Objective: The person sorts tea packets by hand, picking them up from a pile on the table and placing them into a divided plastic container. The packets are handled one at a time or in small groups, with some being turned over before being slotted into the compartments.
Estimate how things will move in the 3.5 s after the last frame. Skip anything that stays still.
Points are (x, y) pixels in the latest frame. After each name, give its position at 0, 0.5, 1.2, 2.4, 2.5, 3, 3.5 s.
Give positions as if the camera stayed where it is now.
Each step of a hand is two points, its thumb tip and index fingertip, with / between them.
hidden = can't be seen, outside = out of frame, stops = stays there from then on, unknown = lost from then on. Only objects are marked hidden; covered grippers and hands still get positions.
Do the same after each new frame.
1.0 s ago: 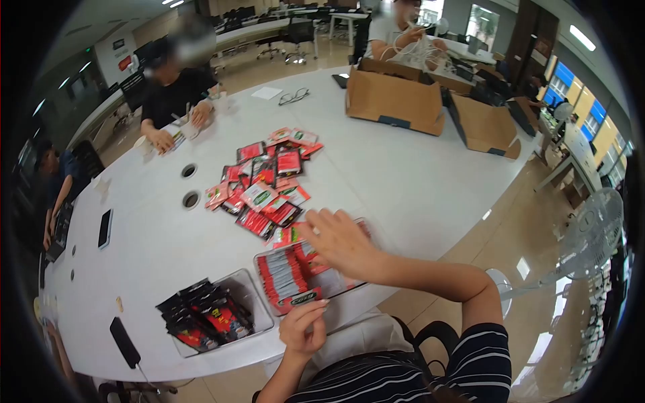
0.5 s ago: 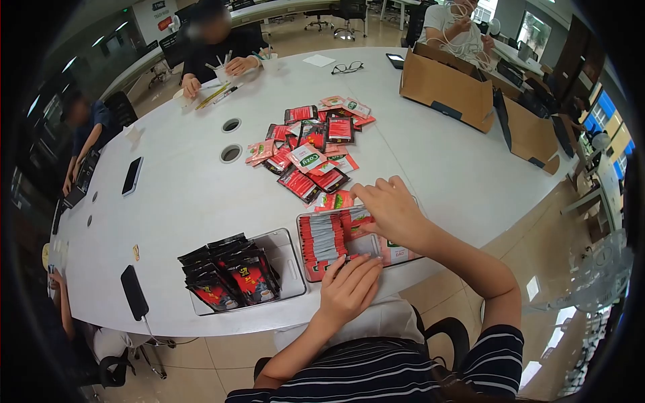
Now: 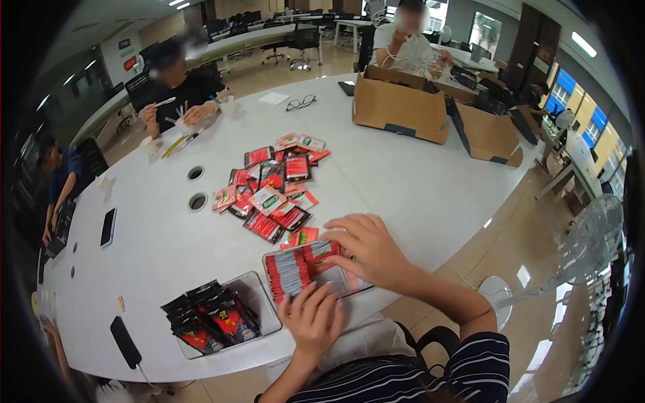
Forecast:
clear divided plastic container of tea packets: (321, 271) (321, 271) (342, 262) (342, 258) (342, 259) (343, 259) (348, 256)
left hand: (335, 306)/(333, 296) (315, 301)/(311, 278) (347, 303)/(287, 269) (344, 301)/(336, 284) (345, 301)/(335, 284) (345, 301)/(335, 282) (289, 306)/(287, 284)
right hand: (333, 262)/(329, 237) (329, 305)/(330, 291) (343, 294)/(348, 292) (393, 241)/(387, 215) (390, 245)/(387, 217) (389, 246)/(387, 218) (436, 226)/(408, 216)

